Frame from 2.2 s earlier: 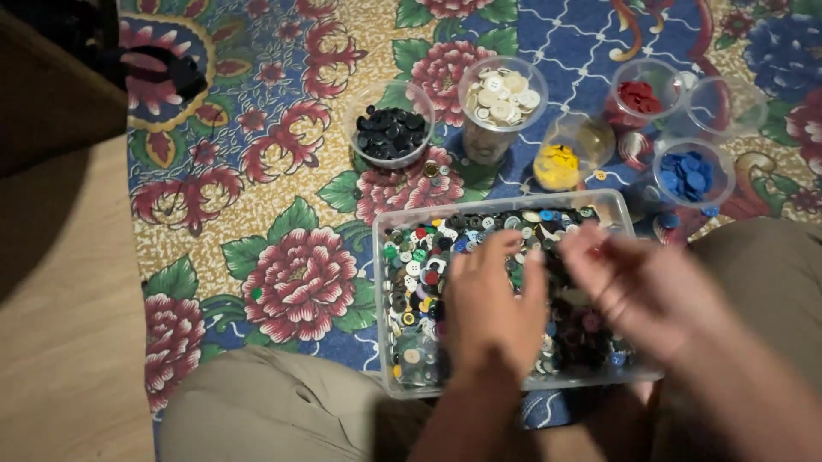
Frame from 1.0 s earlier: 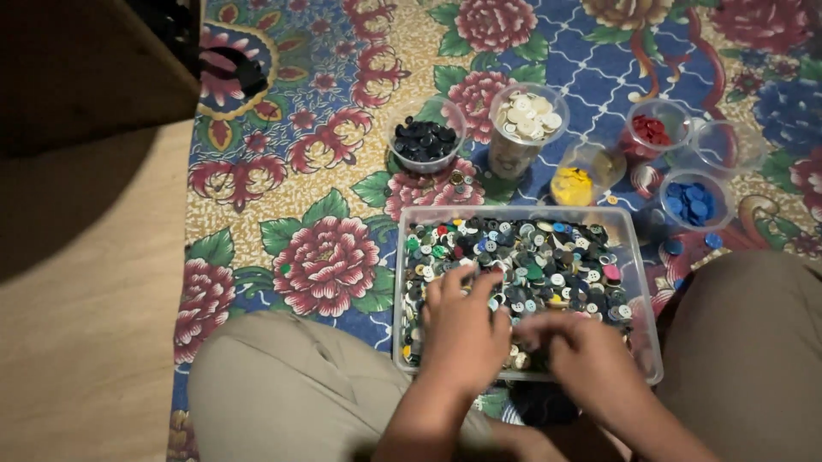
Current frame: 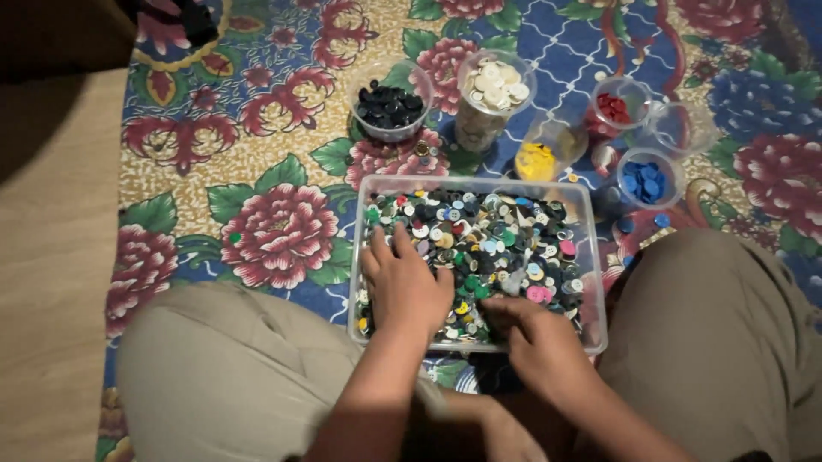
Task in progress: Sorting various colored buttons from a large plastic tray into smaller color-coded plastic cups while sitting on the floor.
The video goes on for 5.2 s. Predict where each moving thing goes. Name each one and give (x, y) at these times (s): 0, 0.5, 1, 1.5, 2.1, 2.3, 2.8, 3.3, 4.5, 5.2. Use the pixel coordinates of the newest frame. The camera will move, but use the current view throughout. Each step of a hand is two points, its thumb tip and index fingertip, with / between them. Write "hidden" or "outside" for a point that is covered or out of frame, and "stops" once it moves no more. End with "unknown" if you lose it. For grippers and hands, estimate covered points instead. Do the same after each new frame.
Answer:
left hand: (440, 273)/(394, 228) (412, 248)/(412, 237) (423, 240)/(415, 230) (400, 206)/(398, 206) (394, 232)/(400, 234) (399, 245)/(403, 243) (411, 277)/(416, 272) (434, 291)/(438, 275) (431, 295)/(437, 281) (421, 291)/(430, 279)
right hand: (520, 336)/(486, 305) (520, 356)/(472, 318) (513, 352)/(475, 322) (509, 350)/(473, 321) (475, 278)/(468, 272) (448, 248)/(440, 236) (504, 285)/(493, 268) (507, 305)/(497, 277) (568, 242)/(548, 239) (537, 281)/(532, 276)

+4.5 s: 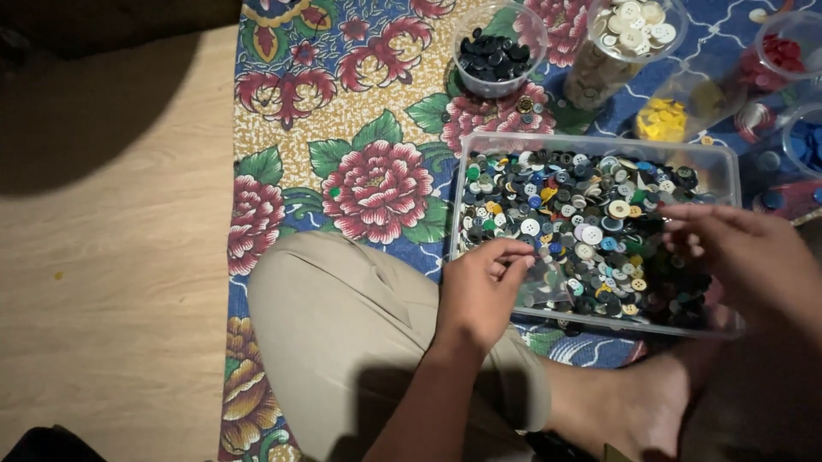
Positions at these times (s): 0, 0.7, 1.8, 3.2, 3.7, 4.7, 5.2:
left hand: (523, 267)/(531, 253) (511, 262)/(522, 250) (562, 233)/(571, 211) (670, 181)/(663, 179) (673, 152)/(679, 143) (582, 285)/(584, 240) (582, 275)/(573, 288)
right hand: (697, 216)/(668, 212) (649, 260)/(642, 255) (618, 253)/(597, 245) (726, 209)/(708, 187) (720, 131)/(697, 133) (607, 271)/(597, 229) (663, 324)/(626, 331)

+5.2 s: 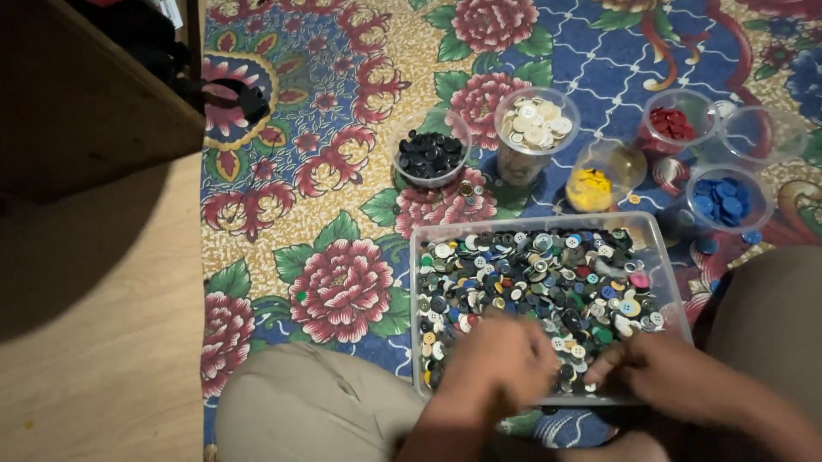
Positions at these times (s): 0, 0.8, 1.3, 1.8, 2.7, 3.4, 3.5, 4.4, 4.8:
left hand: (533, 348)/(531, 360) (525, 345)/(524, 325) (542, 303)/(551, 266) (534, 298)/(549, 267) (555, 280)/(549, 277) (556, 293)/(551, 286) (556, 292)/(560, 290) (552, 305)/(557, 285) (542, 325)/(540, 295)
right hand: (626, 383)/(596, 393) (609, 349)/(572, 327) (607, 329)/(578, 297) (632, 302)/(601, 262) (618, 280)/(612, 278) (637, 294)/(621, 278) (635, 293)/(619, 275) (629, 297)/(606, 272) (691, 255)/(664, 234)

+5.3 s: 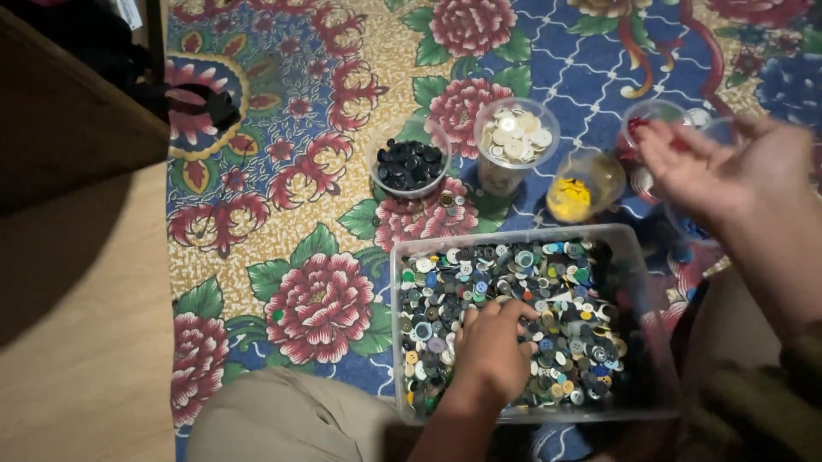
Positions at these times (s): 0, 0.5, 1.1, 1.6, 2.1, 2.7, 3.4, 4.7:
handful of dark buttons: hidden hidden hidden hidden hidden hidden (576, 312) (560, 347)
left hand: (520, 353)/(532, 320) (516, 355)/(521, 321) (495, 379)/(530, 352) (460, 340)/(475, 314) (476, 355)/(447, 277) (499, 330)/(502, 315) (525, 342)/(528, 324) (528, 334)/(527, 332)
right hand: (741, 112)/(674, 118) (633, 274)/(587, 256) (605, 340)/(564, 313) (588, 378)/(537, 352) (611, 332)/(595, 334) (558, 369)/(551, 343) (618, 315)/(577, 288) (593, 334)/(551, 310)

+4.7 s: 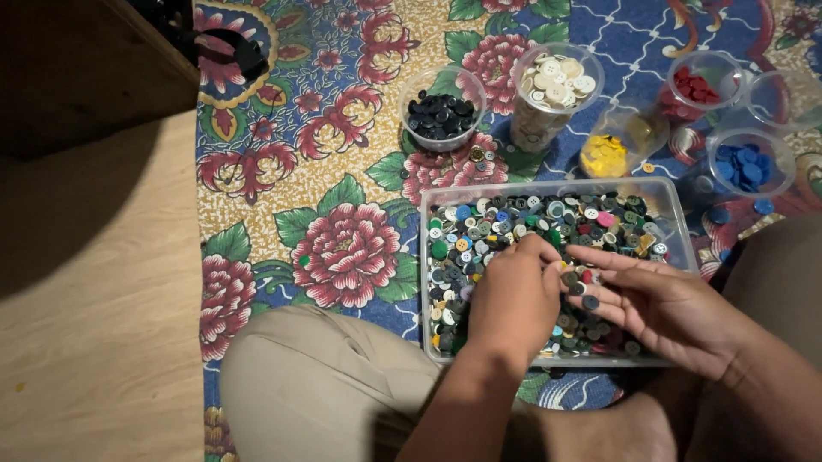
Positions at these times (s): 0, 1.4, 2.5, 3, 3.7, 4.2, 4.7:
small red button: (587, 276) hidden hidden (601, 270) (624, 258) (649, 237) (667, 186)
yellow button: hidden hidden hidden (596, 257) (616, 237) hidden hidden
left hand: (551, 269)/(550, 268) (540, 288)/(542, 281) (539, 296)/(541, 287) (588, 264)/(587, 254) (598, 250)/(606, 238) (618, 146)/(620, 146) (566, 295)/(555, 247)
right hand: (614, 276)/(571, 257) (591, 275)/(576, 261) (592, 278)/(581, 270) (621, 264)/(582, 248) (642, 259)/(622, 235) (666, 230)/(631, 240) (689, 188)/(675, 174)

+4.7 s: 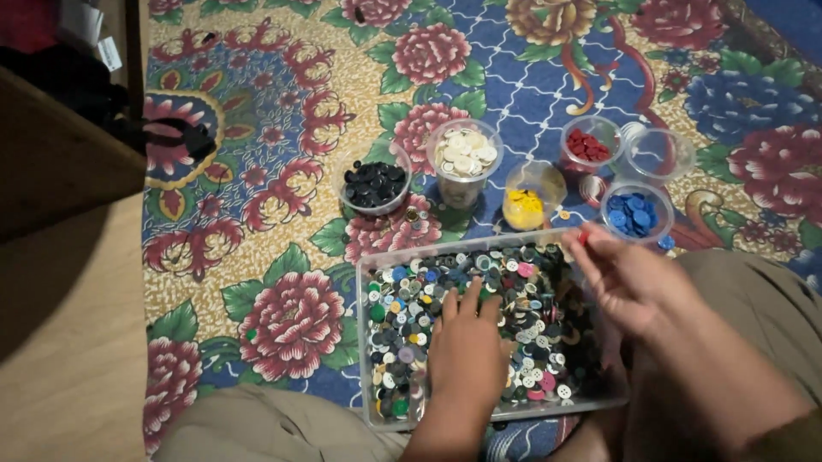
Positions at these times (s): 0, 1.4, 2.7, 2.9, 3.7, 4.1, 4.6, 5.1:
left hand: (506, 347)/(492, 300) (452, 342)/(451, 315) (476, 363)/(487, 339) (507, 355)/(515, 349) (545, 252)/(544, 260) (510, 247)/(511, 248) (465, 380)/(481, 361) (468, 361)/(470, 330)
right hand: (600, 239)/(588, 226) (553, 355)/(528, 331) (520, 355)/(512, 363) (529, 348)/(512, 365) (554, 335)/(528, 324) (569, 314)/(554, 288) (540, 330)/(532, 317) (520, 287)/(524, 283)

